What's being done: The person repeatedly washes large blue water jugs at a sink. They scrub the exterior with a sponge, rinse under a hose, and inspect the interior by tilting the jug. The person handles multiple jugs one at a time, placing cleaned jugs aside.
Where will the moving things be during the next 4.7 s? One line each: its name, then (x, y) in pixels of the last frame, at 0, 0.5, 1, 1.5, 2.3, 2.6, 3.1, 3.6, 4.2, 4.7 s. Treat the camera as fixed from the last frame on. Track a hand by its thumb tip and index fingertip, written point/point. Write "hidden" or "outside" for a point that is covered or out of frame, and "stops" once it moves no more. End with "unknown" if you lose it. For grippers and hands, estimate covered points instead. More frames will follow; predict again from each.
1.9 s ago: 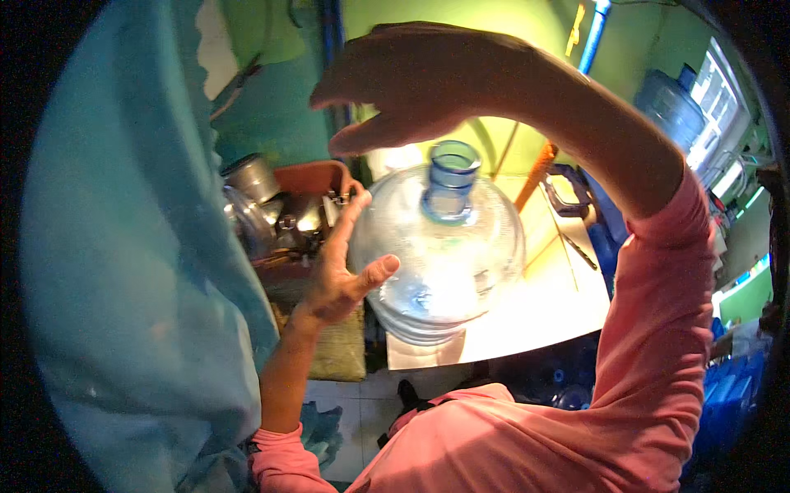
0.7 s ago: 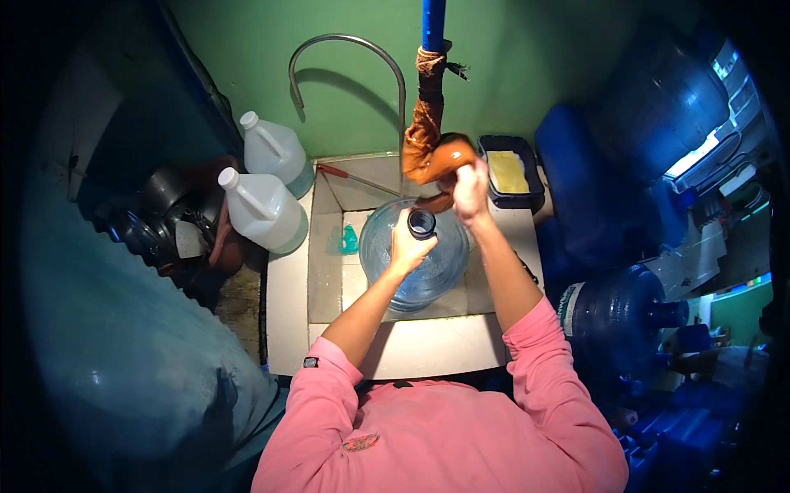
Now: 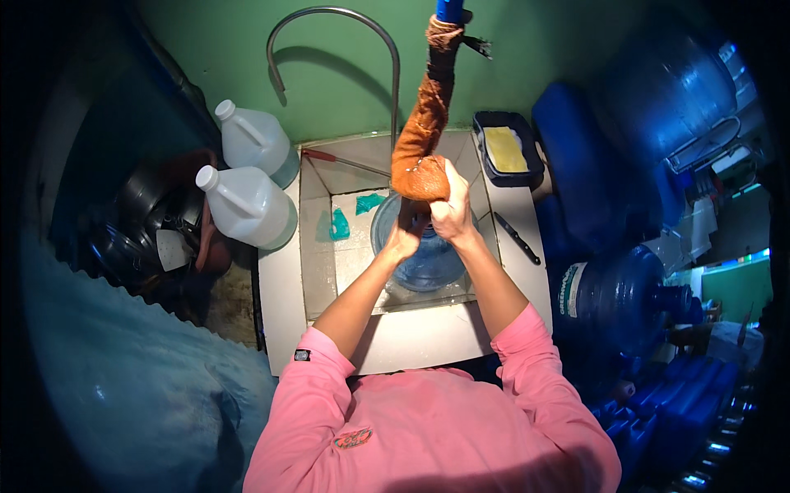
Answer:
clear pale-blue water jug: (422, 246) (421, 235) (421, 235) (424, 236) (426, 234) (428, 233) (431, 233) (432, 234) (504, 238) (444, 211)
blue hose with orange cloth sleeve: (422, 129) (396, 113) (395, 103) (401, 111) (405, 109) (409, 108) (420, 111) (443, 124) (509, 19) (509, 19)
left hand: (427, 215)/(423, 195) (377, 180)/(392, 170) (399, 160)/(398, 140) (430, 175)/(421, 180) (430, 188)/(423, 190) (431, 188)/(424, 189) (436, 189)/(428, 188) (435, 198)/(426, 187) (397, 247)/(393, 238) (327, 268)/(319, 211)
right hand: (429, 192)/(424, 167) (411, 194)/(418, 170) (400, 206)/(409, 180) (401, 204)/(415, 192) (405, 204)/(419, 190) (407, 204)/(421, 189) (414, 203)/(427, 195) (415, 218)/(424, 206) (668, 205)/(650, 178) (599, 190)/(577, 179)

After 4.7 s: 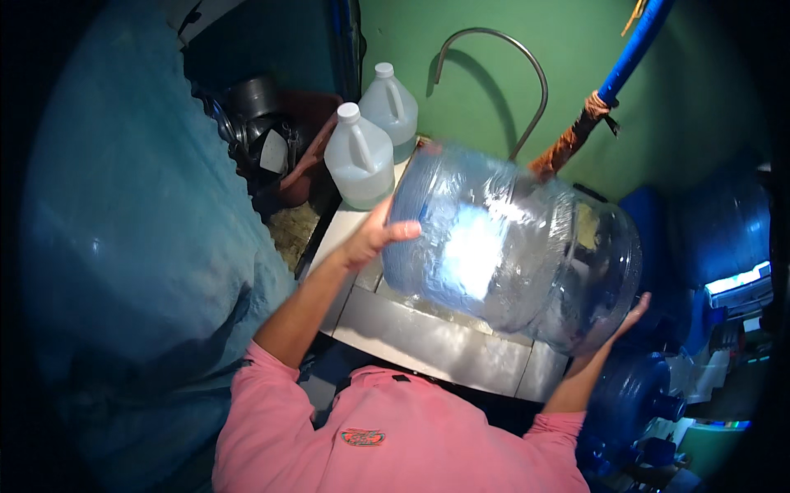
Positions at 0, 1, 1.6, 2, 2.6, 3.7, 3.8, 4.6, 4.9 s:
clear pale-blue water jug: (509, 249) (479, 187) (475, 201) (507, 197) (436, 258) (326, 238) (324, 237) (323, 241) (340, 238)
small blue jug cap: hidden hidden hidden hidden hidden (489, 288) (489, 288) (458, 255) (459, 254)
left hand: (413, 231)/(418, 191) (508, 214)/(543, 84) (550, 239)/(536, 140) (521, 334)/(528, 185) (279, 261)/(304, 240) (224, 171)/(203, 136) (223, 174)/(196, 136) (204, 178)/(199, 156) (231, 172)/(225, 152)
right hand: (641, 290)/(627, 272) (489, 257)/(472, 241) (465, 252)/(443, 245) (473, 263)/(457, 257) (593, 270)/(598, 263) (482, 296)/(490, 282) (481, 296)/(488, 284) (461, 245)/(458, 245) (458, 244)/(455, 245)

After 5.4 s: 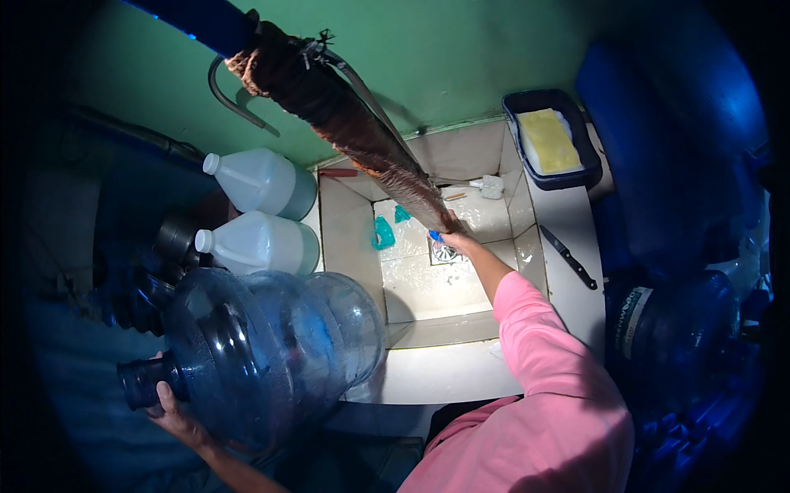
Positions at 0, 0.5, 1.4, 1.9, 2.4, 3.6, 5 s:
clear pale-blue water jug: (265, 354) (264, 354) (283, 303) (269, 321) (277, 322) (595, 475) (575, 423)
small blue jug cap: (436, 235) hidden hidden hidden hidden outside hidden
left hand: (156, 383)/(148, 362) (157, 384)/(141, 365) (140, 284)/(122, 266) (172, 368)/(118, 333) (177, 379)/(116, 343) (511, 453)/(517, 432) (452, 457)/(444, 444)
right hand: (429, 227)/(434, 220) (444, 247)/(443, 237) (132, 344)/(130, 330) (136, 299)/(128, 294) (135, 352)/(117, 339) outside (592, 430)/(608, 433)

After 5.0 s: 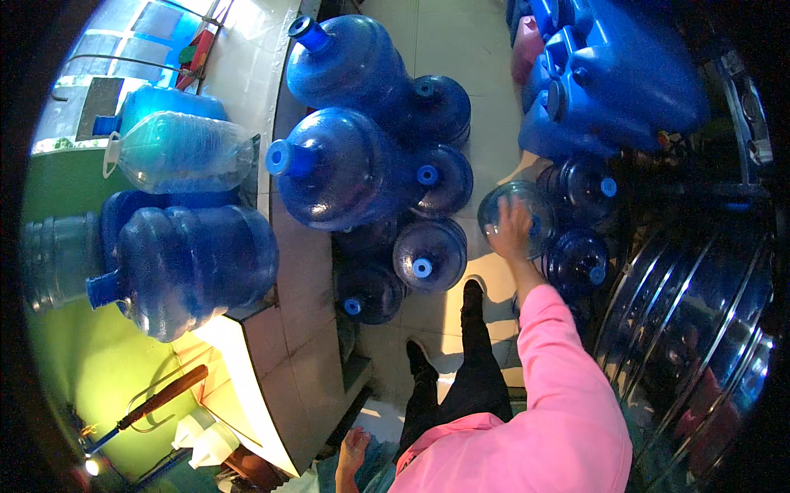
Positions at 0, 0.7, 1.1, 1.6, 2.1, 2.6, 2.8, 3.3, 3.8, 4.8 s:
blue water jug with blue cap: (430, 255) (437, 287) (313, 466) (198, 454) (222, 404) (240, 387) (238, 388) (234, 389) (237, 383) (230, 385)
left hand: (368, 435)/(362, 430) (370, 441)/(371, 437) (320, 430)/(319, 417) (237, 463)/(224, 446) (215, 406)/(209, 402) (232, 391)/(230, 407) (230, 393)/(229, 406) (225, 389)/(219, 399) (219, 388)/(224, 394) (220, 381)/(215, 388)
right hand: (489, 227)/(503, 200) (433, 303)/(437, 280) (292, 485)/(266, 488) outside (209, 423)/(195, 406) (238, 388)/(230, 365) (235, 388)/(226, 366) (244, 393)/(242, 381) (253, 388)/(251, 372) (200, 372)/(187, 347)

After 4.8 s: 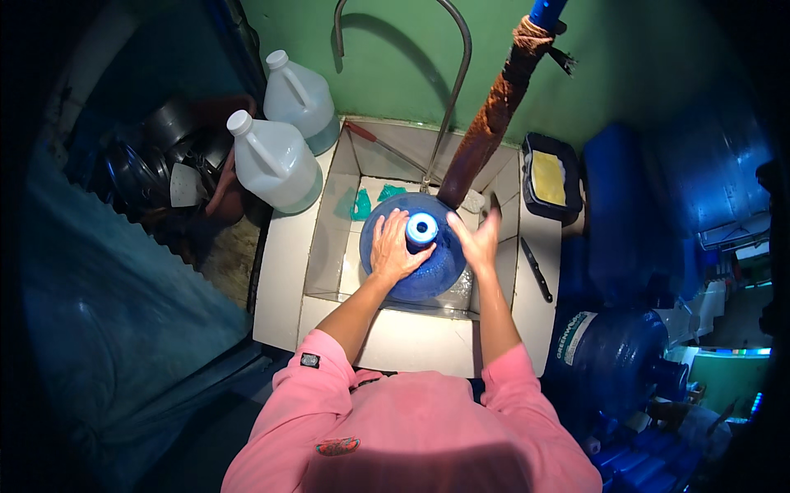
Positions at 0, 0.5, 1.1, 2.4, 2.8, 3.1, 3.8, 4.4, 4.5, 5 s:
blue water jug with blue cap: (413, 249) (413, 242) (417, 240) (415, 239) (417, 239) (417, 238) (412, 240) (408, 239) (405, 227) (397, 225)
yellow sponge: (548, 177) (548, 177) (548, 177) (548, 177) (550, 177) (542, 177) (419, 225) (459, 237) (435, 268) (465, 269)
left hand: (432, 247)/(408, 215) (438, 249)/(424, 215) (432, 242)/(419, 208) (432, 245)/(415, 214) (429, 246)/(414, 217) (426, 246)/(414, 213) (426, 246)/(420, 212) (440, 258)/(440, 231) (450, 238)/(437, 211) (443, 243)/(424, 220)
right hand: (454, 215)/(488, 200) (383, 194)/(399, 196) (430, 205)/(434, 204) (420, 202)/(420, 186) (534, 198)/(540, 164) (540, 176)/(545, 161) (417, 221)/(417, 211) (453, 224)/(452, 221) (439, 245)/(446, 220) (451, 262)/(451, 255)

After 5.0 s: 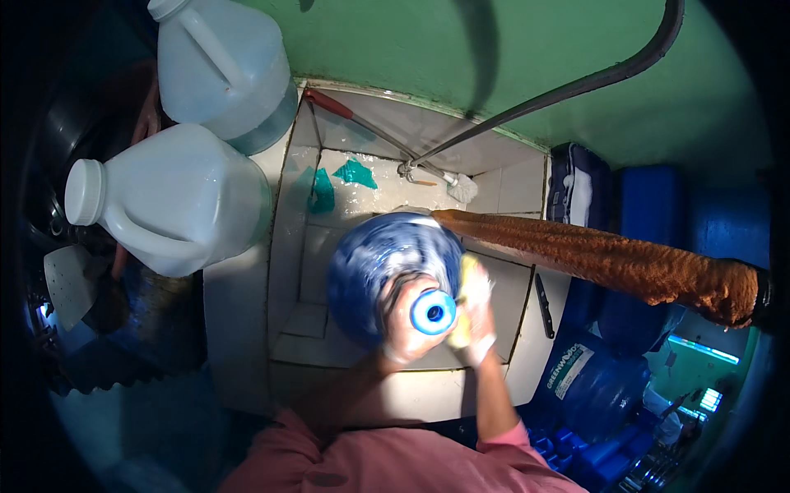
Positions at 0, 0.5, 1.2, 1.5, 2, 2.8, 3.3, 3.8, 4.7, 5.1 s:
blue water jug with blue cap: (396, 282) (384, 282) (384, 277) (376, 268) (386, 270) (398, 281) (404, 351) (377, 340) (443, 372) (473, 370)
yellow sponge: (465, 302) (458, 308) (464, 288) (453, 310) (458, 294) (465, 266) (486, 301) hidden hidden (489, 374)
left hand: (462, 311)/(441, 285) (448, 311)/(421, 280) (416, 347)/(429, 311) (432, 316)/(410, 280) (449, 321)/(433, 277) (442, 296)/(404, 262) (290, 330)/(274, 282) unknown
right hand: (452, 301)/(448, 283) (446, 306)/(457, 285) (445, 262)/(428, 259) (474, 286)/(457, 273) (427, 248)/(409, 251) (458, 276)/(459, 255) (487, 299)/(498, 272) (484, 290)/(458, 291) (506, 298)/(492, 271) (436, 385)/(463, 363)

